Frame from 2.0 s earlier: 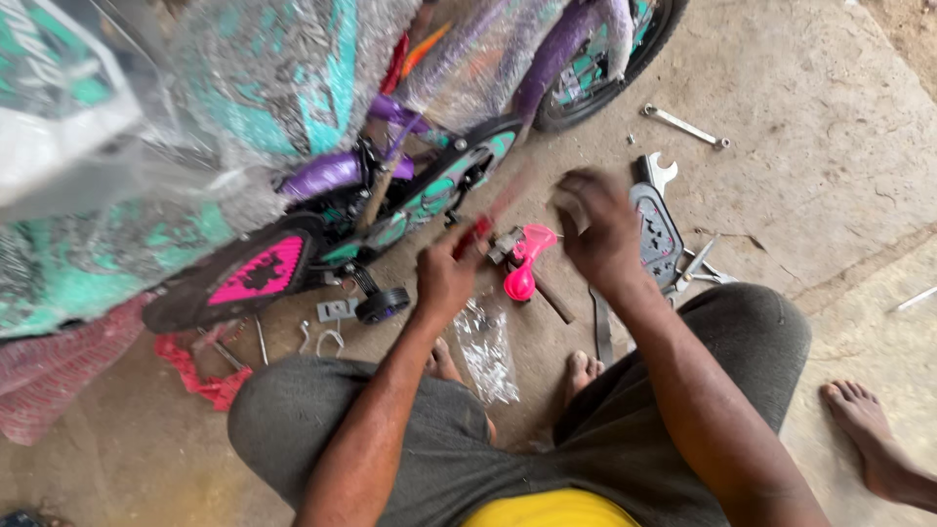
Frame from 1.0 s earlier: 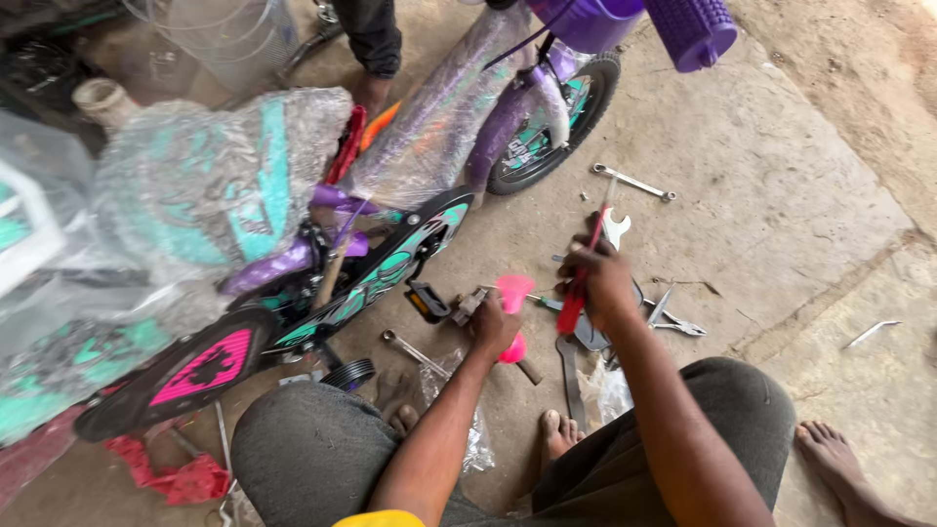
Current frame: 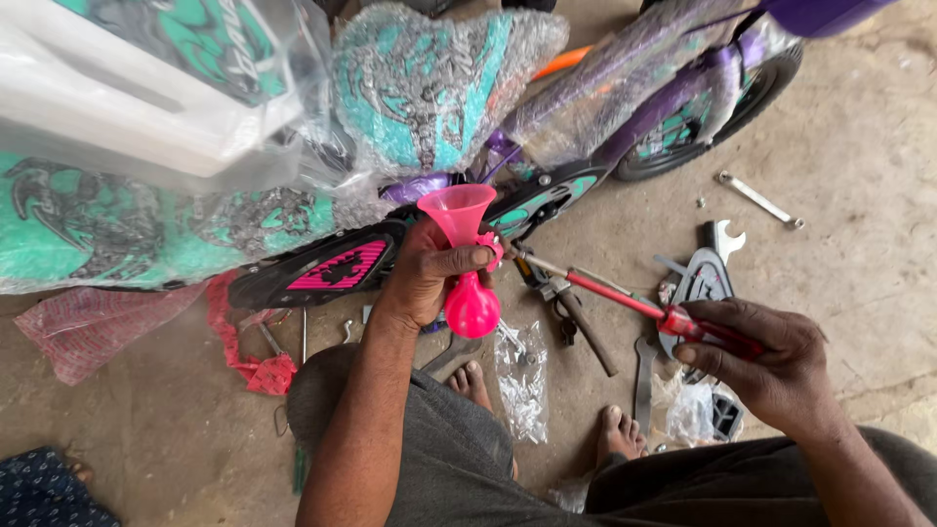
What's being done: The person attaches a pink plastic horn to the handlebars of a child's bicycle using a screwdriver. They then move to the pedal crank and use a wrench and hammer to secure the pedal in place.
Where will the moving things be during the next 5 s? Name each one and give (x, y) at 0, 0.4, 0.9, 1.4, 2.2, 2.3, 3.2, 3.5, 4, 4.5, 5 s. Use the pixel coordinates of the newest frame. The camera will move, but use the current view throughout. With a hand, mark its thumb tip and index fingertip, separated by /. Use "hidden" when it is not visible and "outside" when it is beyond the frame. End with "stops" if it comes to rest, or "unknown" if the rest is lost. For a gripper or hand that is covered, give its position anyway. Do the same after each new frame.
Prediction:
pink plastic bulb horn: (466, 261) (459, 240) (442, 240) (431, 250) (426, 277) (424, 283) (457, 327) (461, 339) (462, 354) (482, 358) (478, 349)
red-handled screwdriver: (644, 307) (636, 306) (633, 314) (631, 320) (623, 328) (616, 325) (605, 333) (655, 318) (615, 307) (584, 321) (603, 327)
left hand: (487, 254)/(488, 198) (491, 265)/(489, 217) (485, 262)/(485, 216) (487, 267)/(489, 233) (487, 276)/(490, 245) (482, 278)/(487, 243) (520, 302)/(524, 257) (524, 304)/(529, 263) (532, 298)/(531, 282) (530, 281)/(533, 282) (529, 275)/(535, 284)
right hand: (687, 352)/(688, 309) (677, 354)/(684, 305) (676, 358)/(673, 315) (676, 363)/(675, 318) (663, 354)/(674, 322) (697, 332)/(684, 310) (608, 350)/(598, 323) (617, 326)/(637, 312) (584, 310)/(583, 295) (542, 315)/(541, 300) (576, 310)/(580, 306)

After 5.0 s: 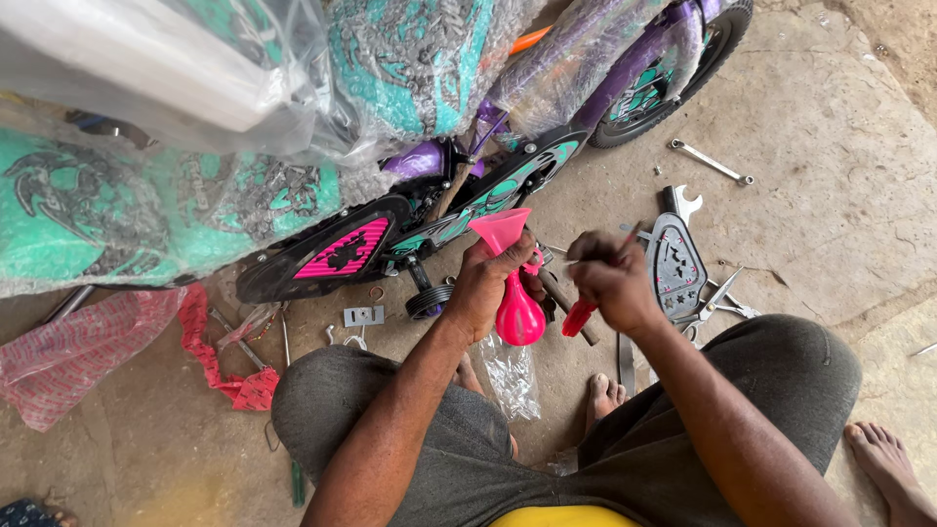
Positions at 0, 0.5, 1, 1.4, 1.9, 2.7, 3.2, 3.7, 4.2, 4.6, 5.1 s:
red-handled screwdriver: (600, 281) (586, 289) (583, 303) (567, 287) (566, 307) (573, 282) (574, 305) (593, 260) (568, 303) (579, 301) (595, 279)
left hand: (526, 239)/(532, 248) (523, 255)/(528, 229) (520, 266)/(521, 239) (518, 263)/(523, 250) (517, 275)/(516, 248) (520, 279)/(527, 260) (517, 274)/(519, 250) (505, 260)/(511, 252) (513, 272)/(517, 249) (511, 276)/(517, 254) (510, 270)/(520, 258)
right hand: (573, 269)/(576, 265) (544, 265)/(541, 264) (554, 242)/(546, 261) (534, 266)/(530, 240) (546, 263)/(536, 257) (535, 294)/(538, 268) (538, 235)/(546, 261) (535, 279)/(526, 256) (529, 279)/(525, 277) (532, 282)/(530, 267) (533, 279)/(531, 256)

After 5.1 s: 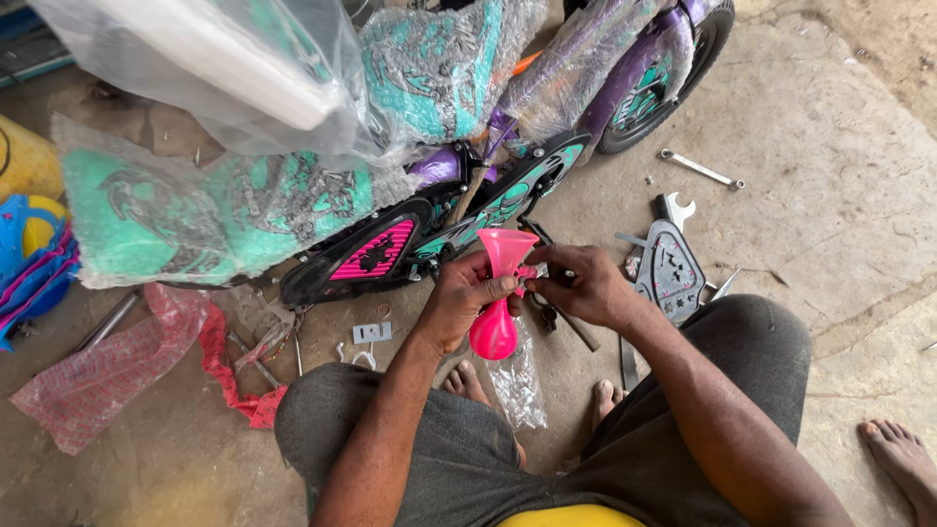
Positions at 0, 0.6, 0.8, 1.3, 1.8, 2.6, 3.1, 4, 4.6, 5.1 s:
pink plastic bulb horn: (499, 290) (552, 199) (563, 184) (608, 175) (648, 161) (658, 150) (682, 173) outside outside outside
red-handled screwdriver: (593, 284) (607, 260) (611, 257) (664, 242) (717, 230) (706, 225) (737, 198) (759, 50) (770, 88) (774, 63)
purple and teal child's bicycle: (471, 149) (483, 130) (486, 130) (488, 138) (596, 89) (649, 38) (608, 33) (559, 80) stops
left hand: (512, 278)/(520, 267) (517, 48)/outside (491, 72)/(448, 9) (465, 76)/(435, 30) (782, 131)/(794, 81) outside outside outside outside outside
right hand: (534, 287)/(531, 265) (584, 197)/(596, 196) (595, 184)/(604, 185) (638, 169)/(643, 170) (688, 158)/(689, 154) (704, 148)/(708, 147) (716, 159)/(715, 164) outside (812, 35)/(804, 27) outside

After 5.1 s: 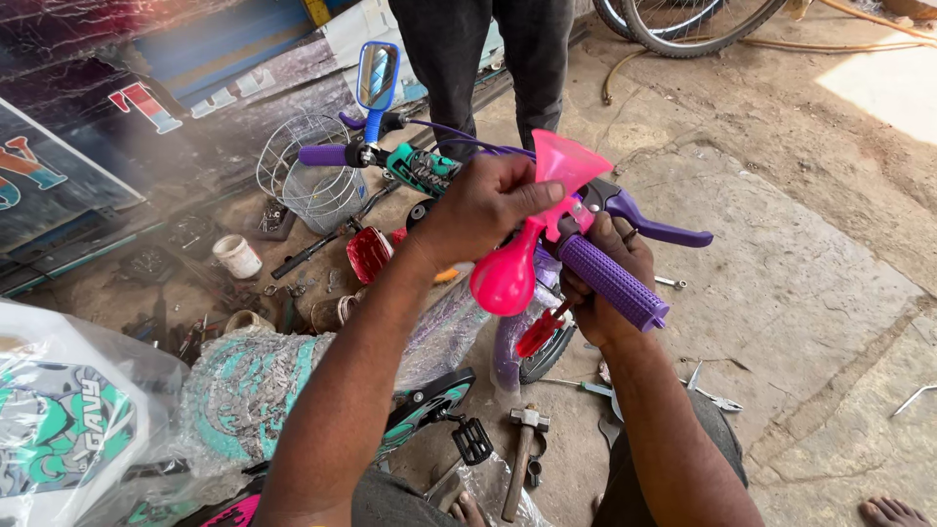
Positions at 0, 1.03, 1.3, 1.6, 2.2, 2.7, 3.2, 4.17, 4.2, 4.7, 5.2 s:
pink plastic bulb horn: (534, 228) (503, 215) (508, 211) (510, 208) (530, 220) (523, 213) (519, 199) (514, 222) (514, 225) (511, 236) (529, 230)
red-handled screwdriver: (556, 315) (533, 306) (539, 301) (540, 297) (554, 285) (564, 283) (573, 280) (527, 292) (528, 295) (527, 298) (532, 309)
left hand: (560, 188)/(540, 207) (532, 199)/(525, 159) (542, 199)/(525, 179) (539, 206)/(540, 196) (561, 229)/(552, 217) (555, 215)/(558, 218) (553, 200)/(561, 198) (564, 233)/(530, 229) (564, 234)/(533, 227) (558, 241)/(522, 241) (548, 249)/(510, 217)
right hand: (608, 211)/(583, 225) (557, 241)/(551, 205) (545, 243)/(544, 239) (544, 246)/(552, 231) (574, 257)/(618, 181) (580, 250)/(615, 197) (586, 242)/(609, 205) (551, 261)/(549, 268) (549, 262)/(549, 268) (535, 280)/(530, 268) (540, 277)/(530, 264)

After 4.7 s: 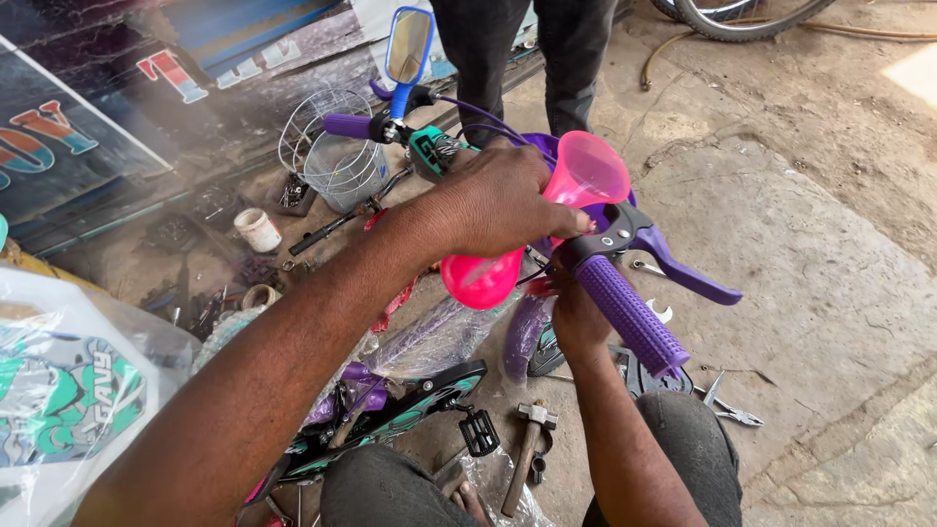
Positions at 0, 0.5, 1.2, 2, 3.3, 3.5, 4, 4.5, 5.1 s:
pink plastic bulb horn: (536, 222) (556, 219) (531, 225) (548, 225) (544, 170) (542, 187) (546, 188) (544, 189) (541, 176)
red-handled screwdriver: (546, 285) (550, 298) (542, 312) (527, 316) (523, 319) (488, 308) (491, 301) (498, 299) (503, 318)
left hand: (586, 233)/(547, 229) (574, 241)/(537, 203) (544, 250)/(529, 195) (546, 209)/(555, 200) (570, 129)/(536, 157) (568, 155)/(564, 164) (571, 163)/(578, 164) (560, 168)/(576, 164) (555, 201)/(584, 147)
right hand: (556, 268)/(551, 255) (562, 266)/(553, 252) (554, 254)/(558, 270) (562, 232)/(563, 251) (596, 218)/(588, 217) (576, 216)/(570, 207) (580, 221)/(569, 207) (587, 213)/(575, 196) (582, 206)/(566, 196)

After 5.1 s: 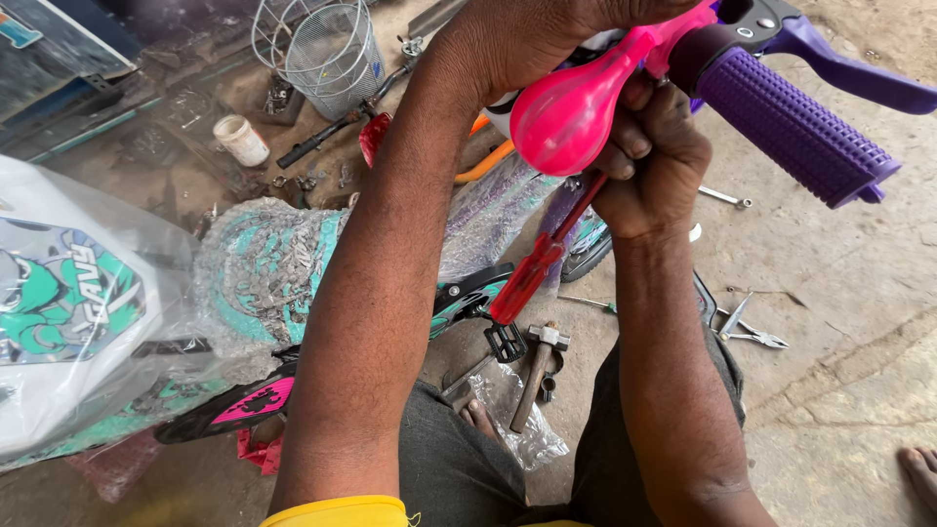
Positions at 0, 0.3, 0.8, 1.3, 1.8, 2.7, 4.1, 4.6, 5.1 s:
pink plastic bulb horn: (632, 51) (630, 55) (637, 42) (650, 60) (643, 67) (640, 52) (652, 60) (660, 70) (629, 30)
red-handled screwdriver: (561, 234) (571, 234) (552, 204) (572, 210) (578, 218) (565, 229) (566, 228) (553, 237) (600, 460)
left hand: (648, 86)/(698, 9) (635, 32)/(633, 28) (648, 27)/(624, 42) (714, 24)/(685, 32) (690, 29)/(674, 43) (613, 59)/(592, 67) (694, 33)/(677, 54) (709, 48)/(704, 41) outside
right hand: (677, 95)/(655, 84) (683, 97)/(661, 95) (681, 95)/(664, 95) (678, 109)/(665, 106) (664, 113)/(658, 100) (685, 89)/(661, 97) (685, 105)/(658, 106) (678, 110)/(652, 114) (593, 387)/(585, 388)

